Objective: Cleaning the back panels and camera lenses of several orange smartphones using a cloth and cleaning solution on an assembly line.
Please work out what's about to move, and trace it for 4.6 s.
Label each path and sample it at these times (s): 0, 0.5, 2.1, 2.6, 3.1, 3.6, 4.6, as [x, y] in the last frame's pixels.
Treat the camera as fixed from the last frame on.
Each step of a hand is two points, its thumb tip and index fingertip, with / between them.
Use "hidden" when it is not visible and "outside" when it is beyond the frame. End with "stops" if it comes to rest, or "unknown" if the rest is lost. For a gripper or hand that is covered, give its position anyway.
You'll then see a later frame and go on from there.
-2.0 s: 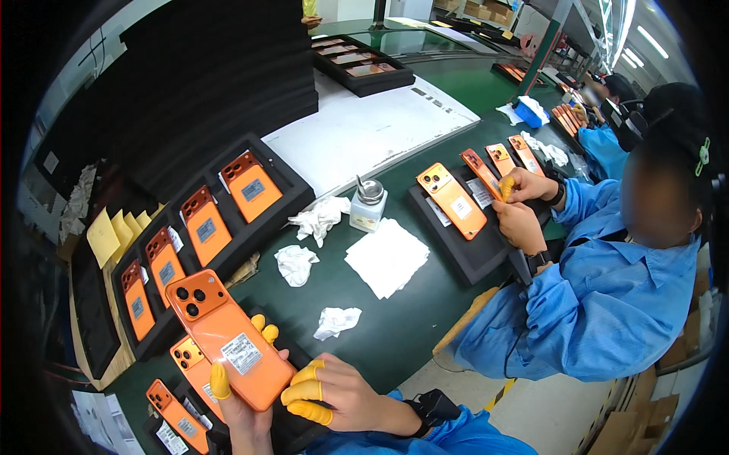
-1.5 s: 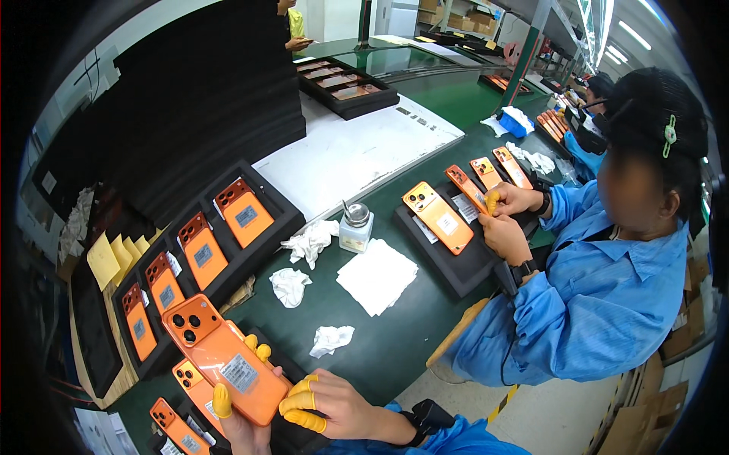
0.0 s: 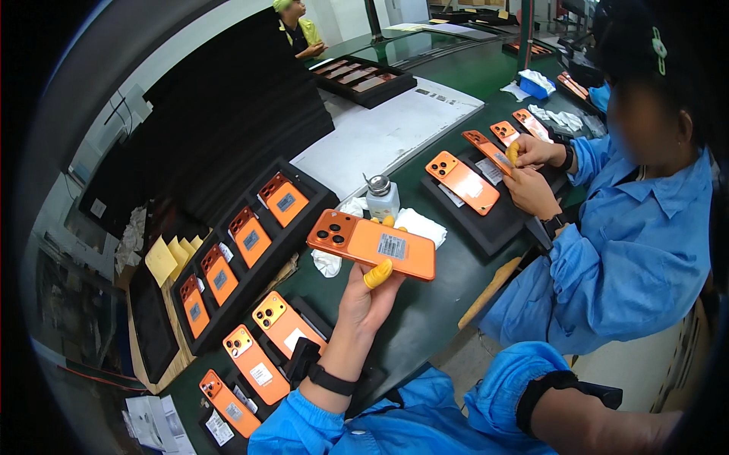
orange smartphone: [371, 245] [412, 231] [429, 216] [431, 215] [431, 216] [429, 216] [416, 208]
left hand: [385, 265]/[376, 230] [431, 250]/[415, 211] [446, 226]/[430, 199] [446, 225]/[435, 201] [446, 225]/[435, 202] [446, 227]/[436, 201] [442, 227]/[431, 192]

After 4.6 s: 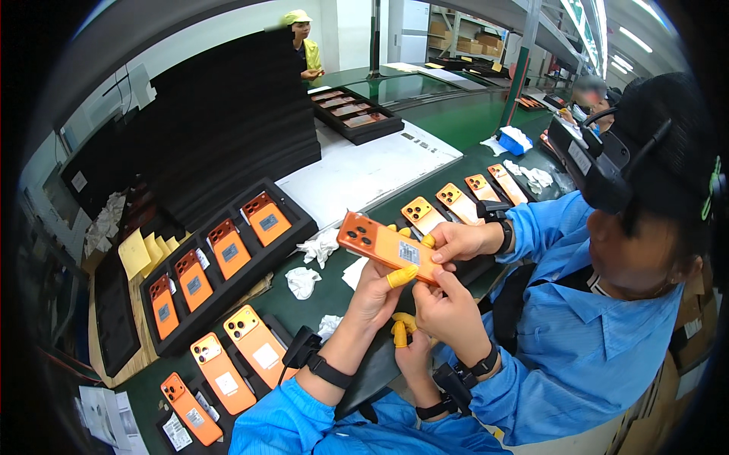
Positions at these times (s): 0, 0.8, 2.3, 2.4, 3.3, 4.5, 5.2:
orange smartphone: [391, 247] [397, 260] [281, 316] [280, 314] [286, 315] [288, 309] [280, 309]
left hand: [412, 266]/[405, 234] [419, 293]/[420, 244] [273, 335]/[300, 285] [273, 335]/[299, 285] [268, 328]/[313, 293] [274, 324]/[310, 288] [268, 325]/[301, 281]
right hand: [398, 325]/[399, 317] [402, 324]/[403, 313] [319, 383]/[316, 372] [319, 383]/[315, 372] [309, 365]/[308, 352] [306, 394]/[304, 368] [316, 394]/[316, 369]

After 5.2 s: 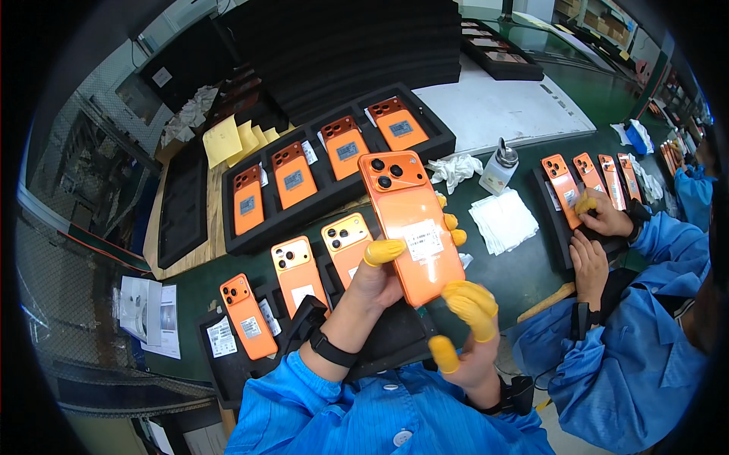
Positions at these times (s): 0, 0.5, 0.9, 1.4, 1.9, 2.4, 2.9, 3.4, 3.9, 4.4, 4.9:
orange smartphone: [413, 227] [428, 233] [430, 223] [416, 226] [412, 230] [416, 232] [419, 235] [412, 237] [384, 268] [304, 340] [255, 361]
clear plastic protective film: hidden hidden hidden hidden hidden hidden hidden [419, 259] [440, 245] [369, 204] [368, 165]
left hand: [402, 244]/[440, 201] [409, 237]/[453, 214] [399, 217]/[451, 220] [393, 216]/[441, 220] [385, 217]/[434, 219] [393, 220]/[438, 224] [395, 224]/[441, 225] [383, 224]/[432, 219] [330, 257]/[400, 249] [257, 344]/[318, 326] [214, 369]/[258, 346]
right hand: [425, 338]/[440, 309] [435, 343]/[421, 338] [423, 334]/[408, 325] [416, 328]/[410, 308] [410, 310]/[415, 292] [420, 315]/[414, 300] [413, 309]/[416, 296] [427, 277]/[438, 267] [442, 202]/[440, 197] [398, 139]/[393, 150] [394, 127]/[388, 126]

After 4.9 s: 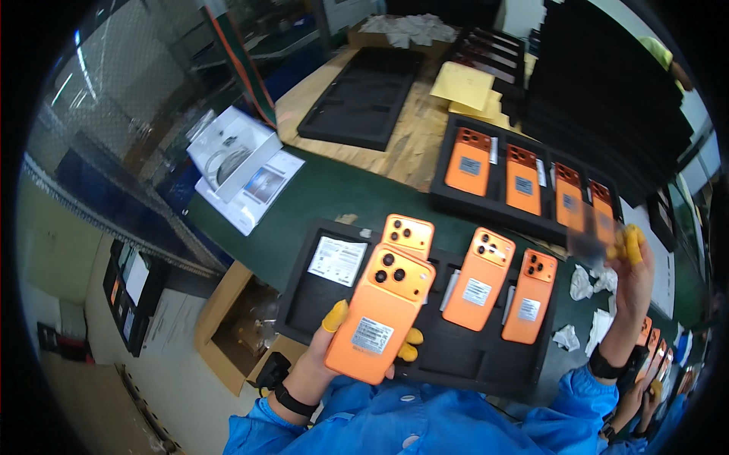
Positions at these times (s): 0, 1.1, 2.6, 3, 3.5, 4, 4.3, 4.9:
orange smartphone: [379, 315] [347, 256] [337, 248] stops
clear plastic protective film: [592, 237] [502, 305] [270, 306] [275, 315] hidden hidden hidden hidden
small crumpled white cloth: [566, 338] [566, 338] [566, 338] [566, 338] [566, 338] [566, 338] [560, 342] [559, 324]
black foam phone tray: [421, 313] [421, 313] [421, 313] [421, 313] [421, 313] [434, 313] [487, 309] [487, 309]
left hand: [332, 298]/[401, 306] [332, 254]/[315, 250] [284, 311]/[279, 304] [298, 326]/[291, 322] [230, 313]/[226, 310] [255, 274]/[252, 259] [379, 323]/[384, 298] [467, 244]/[469, 226]
right hand: [632, 237]/[622, 227] [537, 294]/[531, 293] [479, 346]/[479, 330] [456, 348]/[455, 338] [554, 361]/[562, 349] [522, 366]/[537, 359] [557, 343]/[570, 338] [560, 326]/[573, 313]

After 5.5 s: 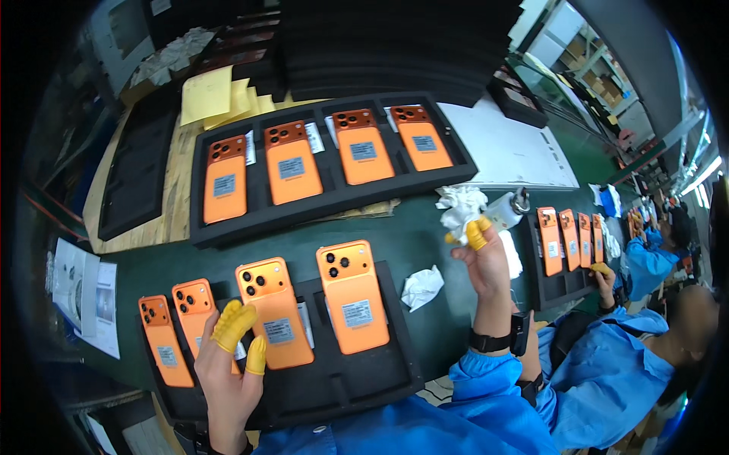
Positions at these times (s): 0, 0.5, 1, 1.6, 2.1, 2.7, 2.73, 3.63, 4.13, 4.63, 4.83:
crumpled white cleaning cloth: [460, 220] [523, 200] [514, 197] [539, 197] [333, 265] [338, 249] [345, 250] [335, 256] [345, 260] [369, 274] [339, 275]
left hand: [255, 341]/[249, 316] [278, 344]/[278, 327] [290, 345]/[291, 332] [328, 361]/[328, 345] [378, 382]/[369, 363] [382, 381]/[383, 348] [381, 382]/[381, 351] [376, 381]/[372, 358] [373, 378]/[368, 368] [372, 373]/[369, 364] [367, 379]/[363, 371]
right hand: [467, 223]/[462, 215] [526, 208]/[528, 202] [519, 210]/[520, 199] [533, 209]/[539, 200] [357, 276]/[352, 265] [361, 274]/[356, 262] [362, 269]/[357, 256] [351, 269]/[347, 258] [362, 273]/[350, 260] [381, 291]/[366, 277] [363, 290]/[349, 280]

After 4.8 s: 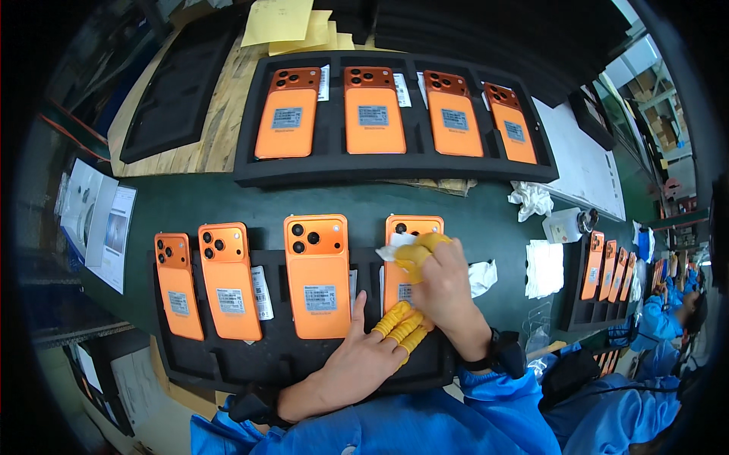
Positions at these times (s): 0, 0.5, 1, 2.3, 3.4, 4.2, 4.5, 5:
crumpled white cleaning cloth: [396, 246] [394, 219] [438, 224] [458, 237] [413, 237] [487, 242] [412, 334] [379, 299]
black foam phone tray: [301, 323] [301, 323] [301, 323] [307, 316] [318, 327] stops
left hand: [393, 360]/[391, 351] [396, 361]/[394, 349] [400, 362]/[399, 343] [149, 310]/[135, 292] [412, 367]/[414, 341] [418, 362]/[427, 333] [403, 355]/[388, 322] [343, 349]/[337, 330]
right hand: [417, 268]/[408, 255] [412, 239]/[412, 224] [435, 228]/[443, 221] [466, 237]/[466, 226] [433, 252]/[437, 244] [485, 245]/[491, 235] [415, 346]/[423, 324] [392, 310]/[392, 296]

